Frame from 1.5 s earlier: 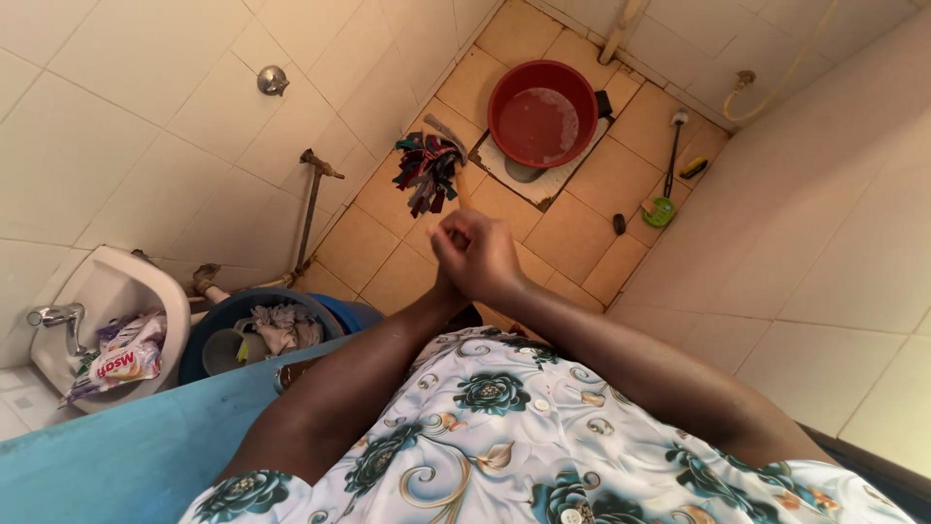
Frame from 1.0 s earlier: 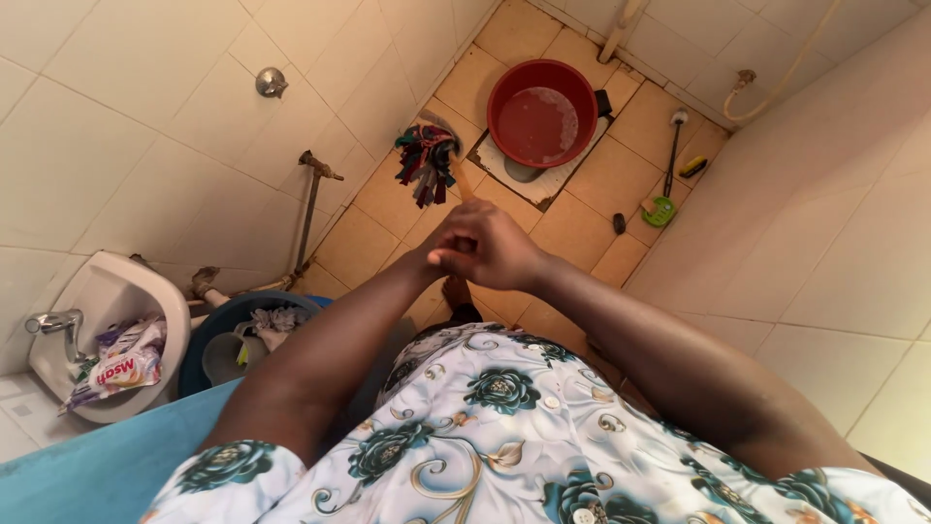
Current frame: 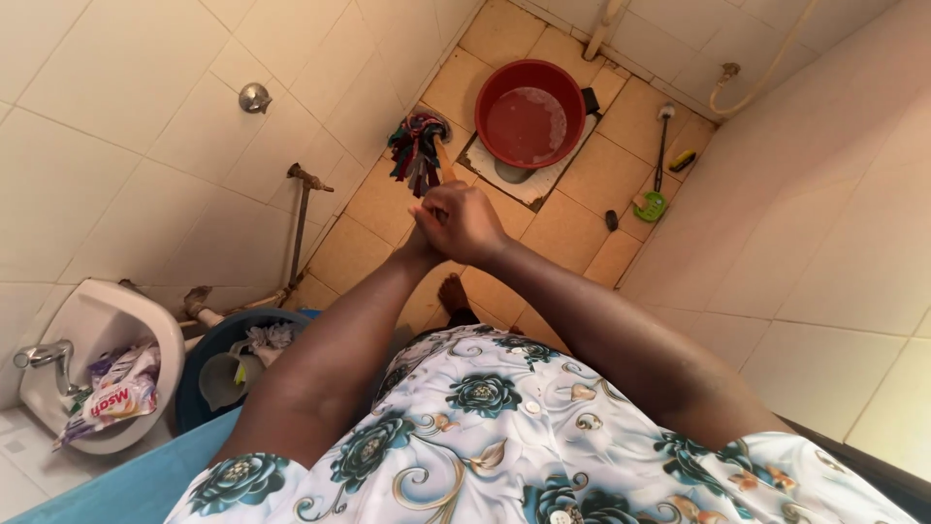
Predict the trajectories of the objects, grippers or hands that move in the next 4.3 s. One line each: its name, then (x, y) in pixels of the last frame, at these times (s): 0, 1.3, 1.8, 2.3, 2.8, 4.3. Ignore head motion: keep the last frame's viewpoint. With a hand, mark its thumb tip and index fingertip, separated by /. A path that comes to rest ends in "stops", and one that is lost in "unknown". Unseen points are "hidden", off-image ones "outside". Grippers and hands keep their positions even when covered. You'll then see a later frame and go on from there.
rag mop with wooden handle: (425, 153) (405, 122) (373, 103) (377, 101) (403, 68) outside
left hand: (470, 227)/(461, 223) (460, 198)/(466, 181) (458, 133)/(457, 117) (442, 38)/(439, 20) outside/(465, 10) outside
right hand: (410, 215)/(427, 219) (398, 173)/(409, 172) (385, 94)/(398, 98) outside outside outside

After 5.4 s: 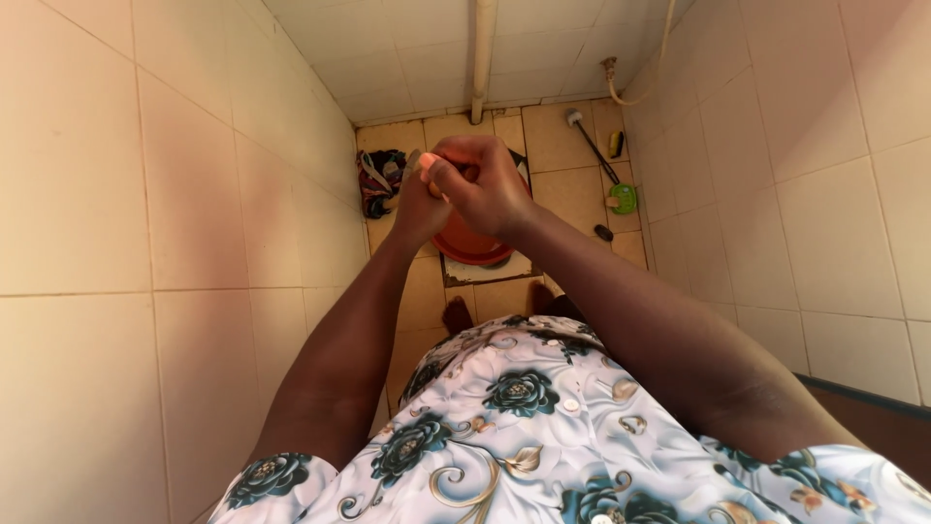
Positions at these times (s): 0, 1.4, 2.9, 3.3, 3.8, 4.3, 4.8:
rag mop with wooden handle: (387, 180) (482, 61) (512, 90) (507, 79) (518, 87) (557, 116) (582, 130)
left hand: (458, 189)/(453, 186) (569, 72)/(561, 69) (570, 93)/(568, 85) (586, 107)/(591, 90) (581, 110)/(587, 104) (603, 163)/(609, 163) (625, 211)/(615, 205)
right hand: (429, 160)/(430, 182) (513, 8)/(533, 35) outside/(534, 8) outside/(545, 39) (523, 37)/(524, 54) (606, 111)/(597, 134) (616, 201)/(616, 210)

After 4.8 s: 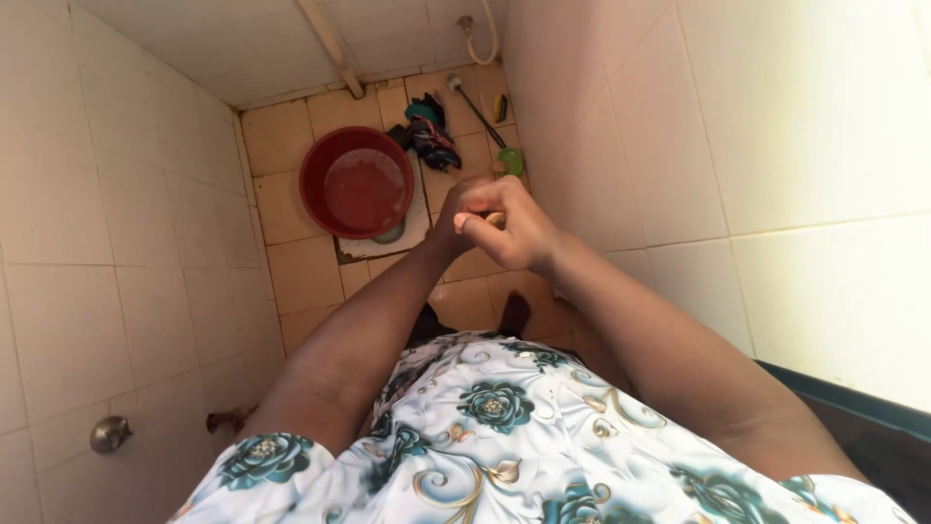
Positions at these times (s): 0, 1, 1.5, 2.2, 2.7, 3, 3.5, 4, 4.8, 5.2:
rag mop with wooden handle: (433, 143) (455, 152) (426, 155) (442, 158) (462, 163) (470, 160) (471, 159) (468, 150) (462, 167) (466, 163)
left hand: (506, 212)/(497, 206) (505, 209)/(489, 210) (493, 214)/(486, 212) (483, 222)/(476, 219) (481, 217)/(474, 218) (482, 218)/(474, 222) (481, 205)/(485, 212) (464, 184)/(478, 188) (432, 188)/(441, 198) (499, 190)/(509, 190)
right hand: (461, 224)/(470, 229) (452, 241)/(450, 239) (456, 203)/(455, 214) (435, 220)/(438, 230) (425, 249)/(429, 247) (419, 257)/(428, 260) (422, 227)/(431, 229) (415, 208)/(428, 215) (396, 209)/(406, 215) (446, 200)/(461, 206)

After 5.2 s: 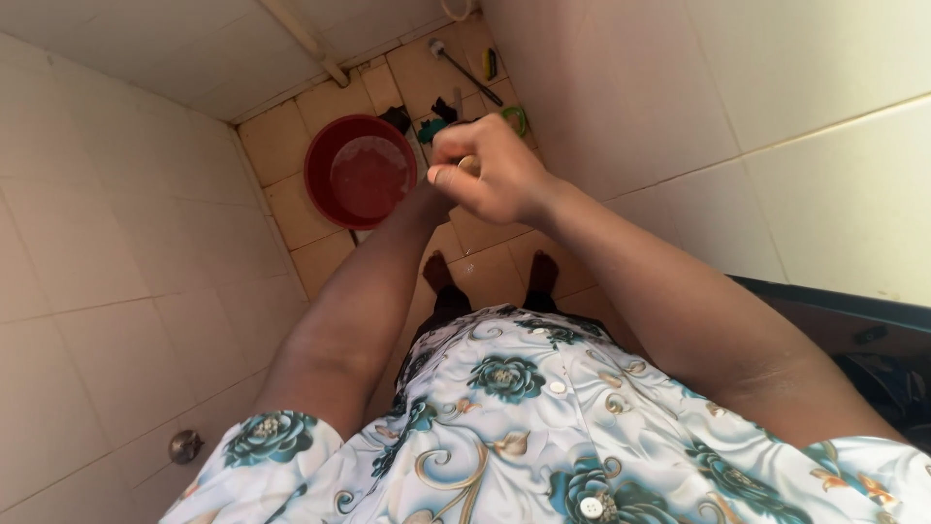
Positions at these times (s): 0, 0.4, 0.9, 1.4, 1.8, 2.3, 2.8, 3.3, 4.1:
rag mop with wooden handle: (448, 138) (453, 150) (492, 148) (483, 158) (497, 151) (490, 152) (486, 168) (495, 156) (495, 159)
left hand: (486, 160)/(497, 158) (508, 163)/(506, 157) (509, 163)/(510, 166) (518, 178)/(520, 172) (508, 181)/(510, 175) (502, 179)/(500, 181) (508, 188)/(506, 185) (511, 184)/(512, 185) (526, 184)/(525, 184)
right hand: (436, 182)/(452, 185) (480, 140)/(480, 159) (479, 158)/(478, 173) (481, 181)/(485, 188) (479, 166)/(499, 187) (469, 172)/(483, 188) (473, 189)/(486, 205) (487, 169)/(501, 190) (482, 166)/(497, 184)

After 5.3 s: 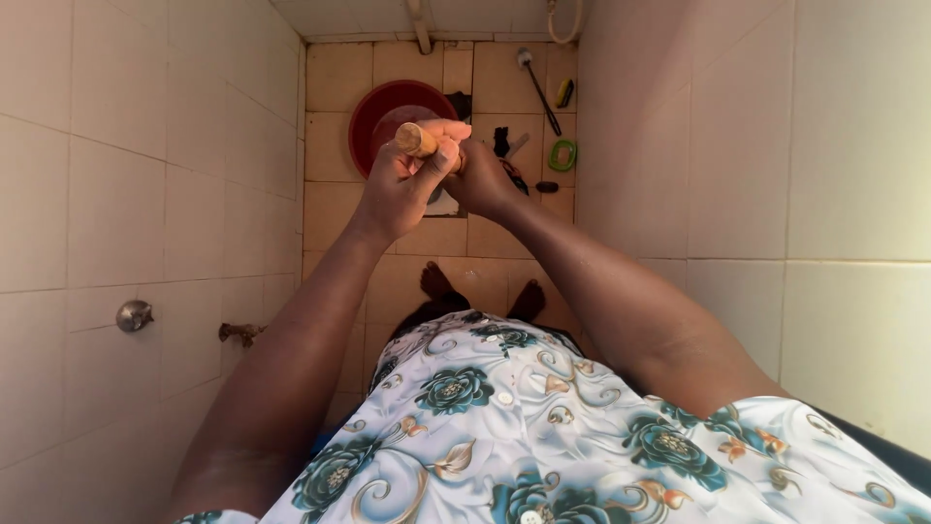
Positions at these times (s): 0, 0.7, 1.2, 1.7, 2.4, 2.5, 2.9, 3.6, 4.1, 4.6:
rag mop with wooden handle: (487, 169) (422, 121) (424, 91) (431, 95) (425, 114) (422, 111) (434, 118) (427, 113) (431, 125) (443, 115)
left hand: (447, 148)/(461, 125) (332, 37)/(336, 74) outside/(326, 15) outside/(344, 34) (334, 7)/(341, 59) (338, 7)/(347, 60) (344, 19)/(348, 63) (363, 13)/(360, 62) (341, 24)/(343, 68) (357, 33)/(360, 77)
right hand: (438, 171)/(439, 171) (386, 134)/(392, 133) (388, 117)/(399, 119) (404, 123)/(405, 125) (406, 134)/(409, 135) (405, 138)/(406, 137) (410, 144)/(413, 142) (404, 152)/(408, 149) (410, 151)/(412, 146) (424, 144)/(430, 150)

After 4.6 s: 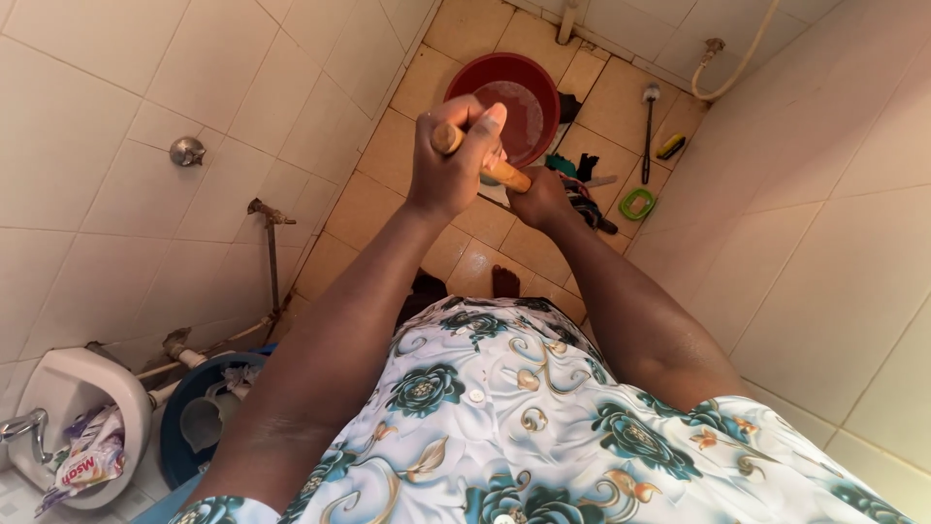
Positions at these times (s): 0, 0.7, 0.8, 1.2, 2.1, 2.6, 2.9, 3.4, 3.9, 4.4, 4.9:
rag mop with wooden handle: (545, 189) (547, 196) (548, 199) (550, 196) (554, 169) (553, 150) (538, 154) (552, 120) (578, 125) (563, 143) (551, 174)
left hand: (504, 110)/(485, 150) (501, 118)/(484, 154) (497, 116)/(480, 152) (504, 106)/(487, 143) (572, 133)/(532, 152) (548, 122)/(511, 136) (501, 80)/(477, 111) (491, 38)/(472, 72) (556, 111)/(529, 129) (548, 97)/(523, 120) (486, 114)/(470, 142)
right hand: (509, 188)/(512, 195) (513, 195)/(516, 202) (511, 196)/(514, 196) (516, 194)/(521, 197) (490, 163)/(494, 150) (496, 139)/(502, 140) (492, 149)/(493, 142) (525, 131)/(528, 117) (528, 130)/(540, 125) (510, 146)/(516, 135) (508, 174)/(511, 173)

